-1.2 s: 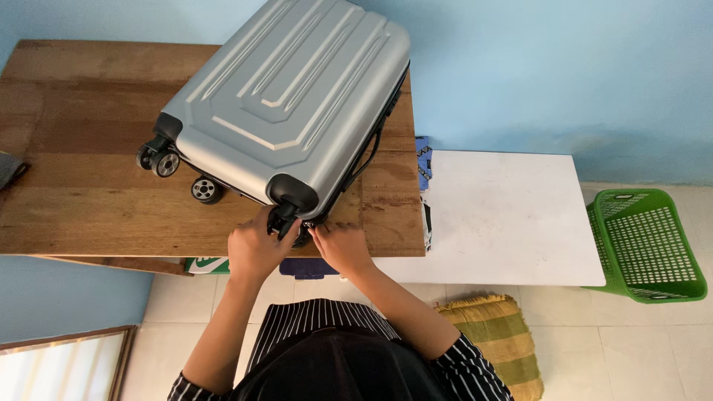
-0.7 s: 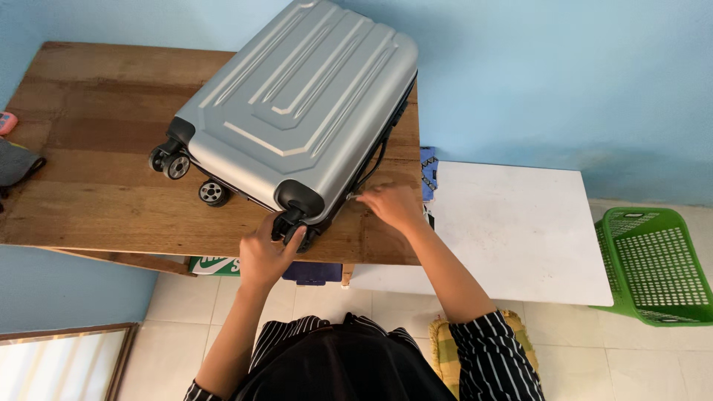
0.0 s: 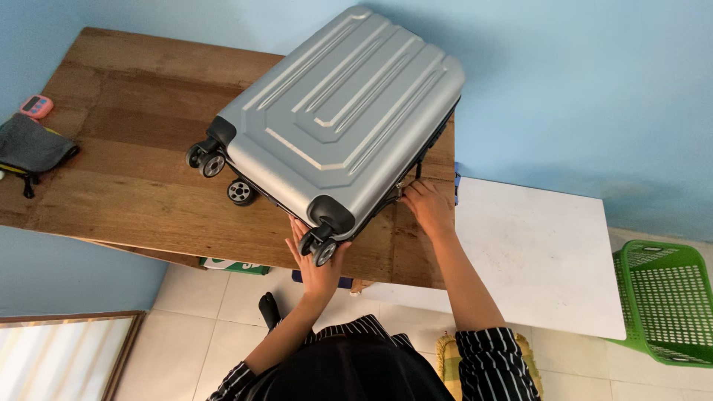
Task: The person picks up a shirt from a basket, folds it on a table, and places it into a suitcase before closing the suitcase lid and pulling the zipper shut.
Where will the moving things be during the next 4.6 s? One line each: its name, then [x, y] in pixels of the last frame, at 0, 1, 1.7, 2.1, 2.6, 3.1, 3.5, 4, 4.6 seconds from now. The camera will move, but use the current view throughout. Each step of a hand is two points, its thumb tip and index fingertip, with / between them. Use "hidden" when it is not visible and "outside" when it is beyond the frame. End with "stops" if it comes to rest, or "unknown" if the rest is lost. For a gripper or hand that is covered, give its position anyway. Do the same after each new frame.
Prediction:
silver hard-shell suitcase: [341, 115] [275, 137] [230, 109] [250, 110] [244, 105] [222, 119] [220, 115] [219, 109] [229, 117]
left hand: [349, 242]/[298, 220] [186, 185]/[151, 169] [347, 206]/[351, 173] [335, 192]/[339, 159] [322, 195]/[325, 167] [308, 201]/[311, 172] [308, 196]/[305, 172] [306, 176]/[305, 153] [319, 195]/[319, 175]
right hand: [402, 200]/[406, 194] [214, 233]/[222, 220] [397, 153]/[399, 149] [384, 127]/[381, 119] [344, 109]/[330, 102] [320, 98]/[308, 89] [335, 93]/[324, 88] [372, 147]/[360, 139] [351, 175]/[349, 169]

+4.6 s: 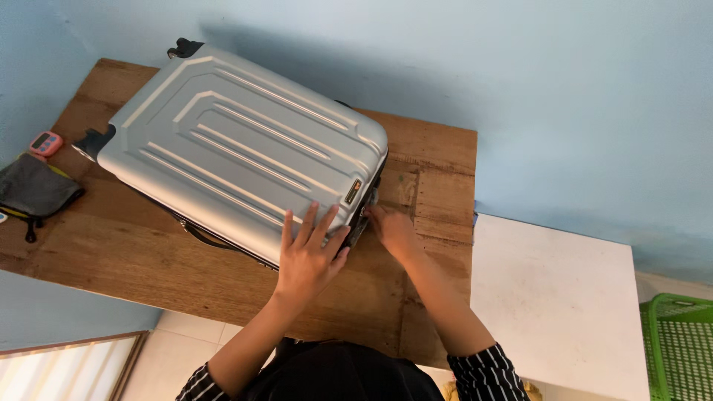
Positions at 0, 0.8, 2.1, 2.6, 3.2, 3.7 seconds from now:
silver hard-shell suitcase: [247, 156] [264, 173] [279, 182] [278, 183] [265, 181] [252, 266]
left hand: [339, 245]/[340, 225] [276, 271]/[270, 256] [220, 268]/[219, 271] [242, 291]/[234, 271] [240, 286]/[231, 280] outside
right hand: [373, 215]/[371, 208] [320, 319]/[323, 302] [240, 283]/[248, 275] [317, 336]/[311, 335] [368, 279]/[375, 256] [301, 388]/[305, 385]

